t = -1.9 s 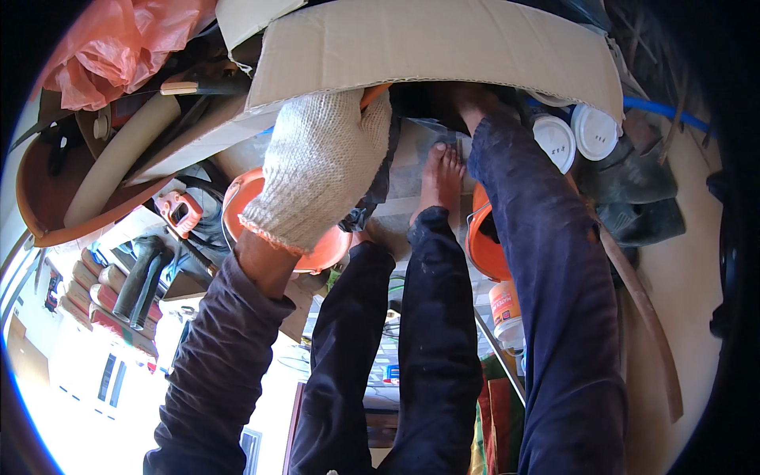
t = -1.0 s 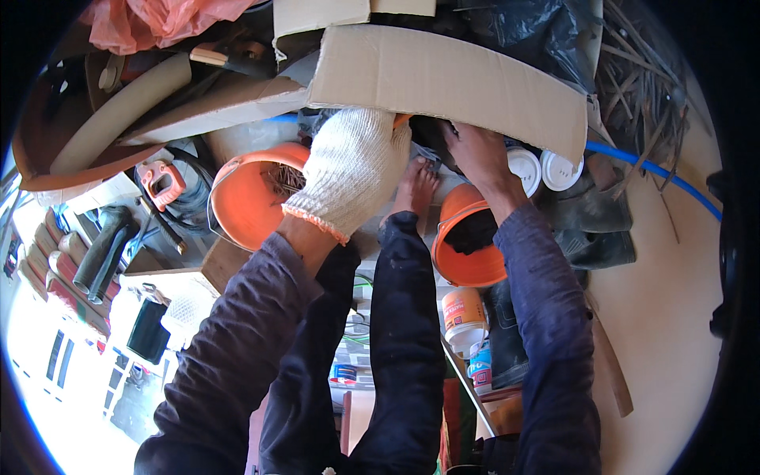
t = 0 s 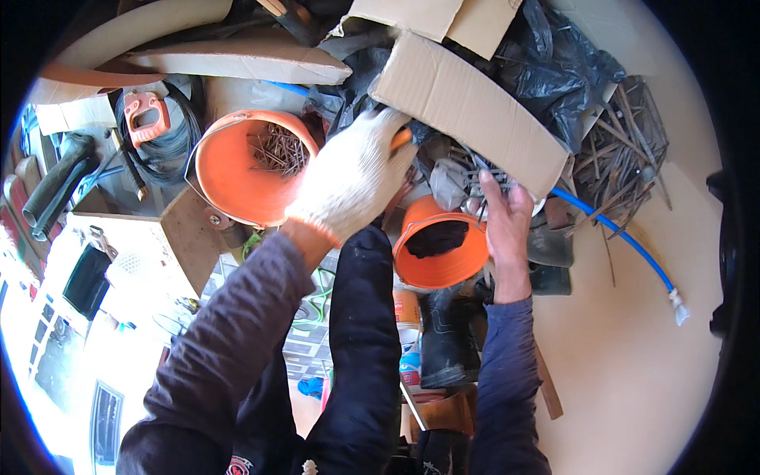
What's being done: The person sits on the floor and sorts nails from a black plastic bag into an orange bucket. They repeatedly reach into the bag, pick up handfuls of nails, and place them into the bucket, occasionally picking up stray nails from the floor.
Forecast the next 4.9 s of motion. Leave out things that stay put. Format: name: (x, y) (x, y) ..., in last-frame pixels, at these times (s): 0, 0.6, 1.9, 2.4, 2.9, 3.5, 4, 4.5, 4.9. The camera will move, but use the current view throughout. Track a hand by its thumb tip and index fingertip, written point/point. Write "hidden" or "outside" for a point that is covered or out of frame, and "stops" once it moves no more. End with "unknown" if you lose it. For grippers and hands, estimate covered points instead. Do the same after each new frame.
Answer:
orange-handled utility knife: (401, 139) (305, 243) (336, 226) (239, 217) (240, 263) (215, 324) (291, 176) outside (563, 58)
black plastic bag of nails: (556, 74) (556, 74) (556, 74) (556, 74) (556, 74) (556, 74) (556, 74) (542, 51) (557, 84)
crumpled black plastic bag: (362, 95) (350, 136) stops
clear plastic bag: (451, 180) (412, 193) hidden (425, 182) stops
handful of nails: (484, 180) (390, 238) (281, 145) hidden hidden hidden hidden hidden hidden
left hand: (408, 153)/(397, 126) (314, 236)/(332, 233) (356, 221)/(357, 222) (248, 207)/(255, 209) (253, 255)/(251, 252) (233, 319)/(224, 309) (331, 184)/(325, 167) (513, 15)/(486, 8) (560, 58)/(559, 40)
right hand: (483, 176)/(482, 169) (390, 242)/(391, 215) (266, 140)/(279, 136) (361, 217)/(368, 219) (355, 216)/(360, 210) (336, 201)/(343, 204) (406, 148)/(400, 149) (482, 76)/(495, 56) (489, 64)/(499, 50)

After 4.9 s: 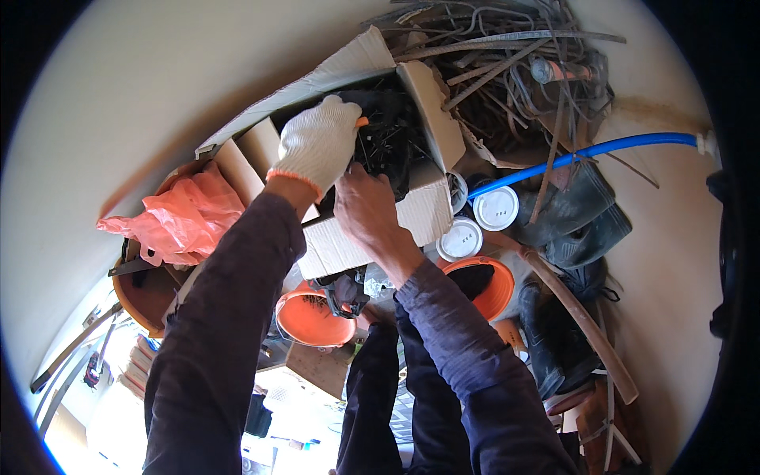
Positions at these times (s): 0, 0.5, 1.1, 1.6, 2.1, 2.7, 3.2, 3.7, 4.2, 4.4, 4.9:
orange-handled utility knife: (361, 121) (316, 103) (313, 147) (436, 149) (360, 191) (367, 192) (351, 174) (336, 163) (340, 152) (340, 143) (341, 145)
black plastic bag of nails: (382, 140) (351, 139) (372, 125) (352, 134) (361, 129) (362, 127) (352, 128) (356, 127) (363, 124) (358, 122) (356, 127)
left hand: (355, 131)/(346, 111) (329, 106)/(322, 96) (329, 141)/(324, 127) (425, 157)/(421, 136) (382, 179)/(350, 186) (354, 196)/(352, 175) (337, 186)/(330, 164) (325, 178)/(315, 144) (326, 165)/(319, 130) (328, 150)/(319, 118) (329, 153)/(326, 125)
right hand: (338, 192)/(334, 173) (360, 141)/(354, 133) (319, 132)/(318, 122) (403, 157)/(399, 143) (397, 147)/(388, 131) (366, 125)/(358, 97) (358, 135)/(334, 114) (351, 134)/(344, 109) (362, 128)/(356, 110) (363, 132)/(354, 119) (367, 133)/(355, 113)

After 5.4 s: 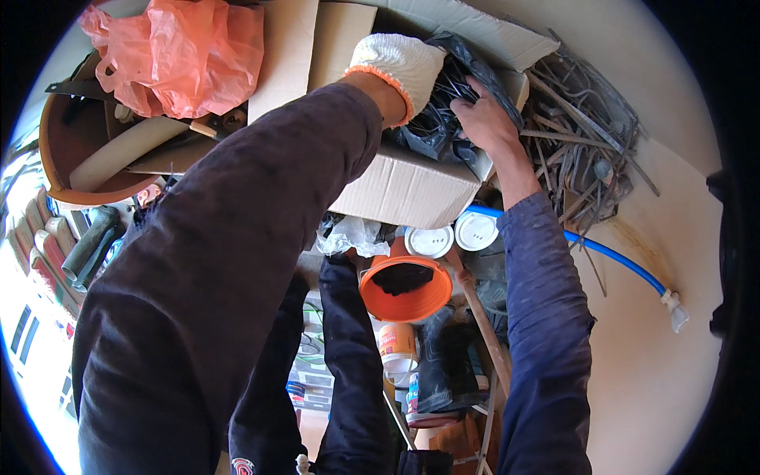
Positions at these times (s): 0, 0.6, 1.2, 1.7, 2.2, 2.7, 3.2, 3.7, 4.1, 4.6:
orange-handled utility knife: hidden hidden hidden (417, 89) (427, 130) (460, 225) (344, 244) (282, 256) (253, 261) (278, 260)
black plastic bag of nails: (449, 101) (435, 94) (434, 100) (439, 98) (428, 86) (436, 110) stops
handful of long nails: (458, 90) (440, 83) (448, 101) (455, 95) (470, 100) (477, 140) (442, 280) (266, 263) (266, 225) hidden
left hand: (419, 72)/(426, 59) (399, 64)/(406, 54) (392, 70)/(415, 54) (394, 93)/(400, 81) (443, 122)/(440, 145) (453, 118)/(470, 160) (419, 288)/(444, 301) (269, 278)/(276, 283) (260, 263)/(256, 255) (300, 269)/(296, 258)
right hand: (452, 101)/(467, 76) (431, 98)/(442, 68) (445, 112)/(450, 84) (452, 111)/(457, 83) (461, 113)/(461, 95) (471, 146)/(470, 117) (445, 299)/(444, 280) (262, 274)/(261, 264) (267, 240)/(290, 217) (380, 235)/(403, 223)

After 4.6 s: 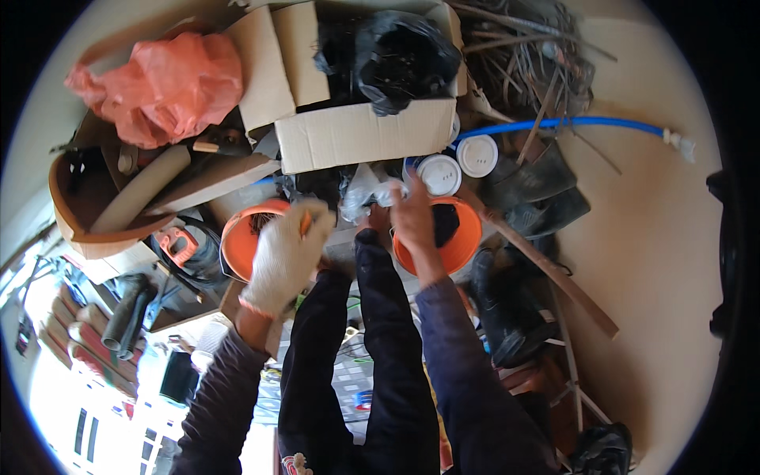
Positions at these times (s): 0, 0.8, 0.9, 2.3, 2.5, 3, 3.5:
orange-handled utility knife: (305, 222) (378, 112) (399, 111) (372, 96) (368, 94) (320, 288) (242, 266)
black plastic bag of nails: (398, 59) (388, 58) (397, 62) (385, 45) (387, 54) stops
handful of long nails: hidden hidden hidden (425, 76) (426, 80) (421, 202) (304, 226)
left hand: (328, 222)/(322, 218) (387, 108)/(365, 102) (406, 109)/(383, 105) (388, 97)/(370, 92) (382, 96)/(363, 92) (329, 277)/(325, 279) (243, 261)/(245, 260)
right hand: (392, 185)/(409, 171) (387, 95)/(390, 68) (401, 86)/(401, 55) (423, 73)/(418, 71) (436, 85)/(435, 77) (432, 204)/(424, 184) (309, 226)/(306, 219)

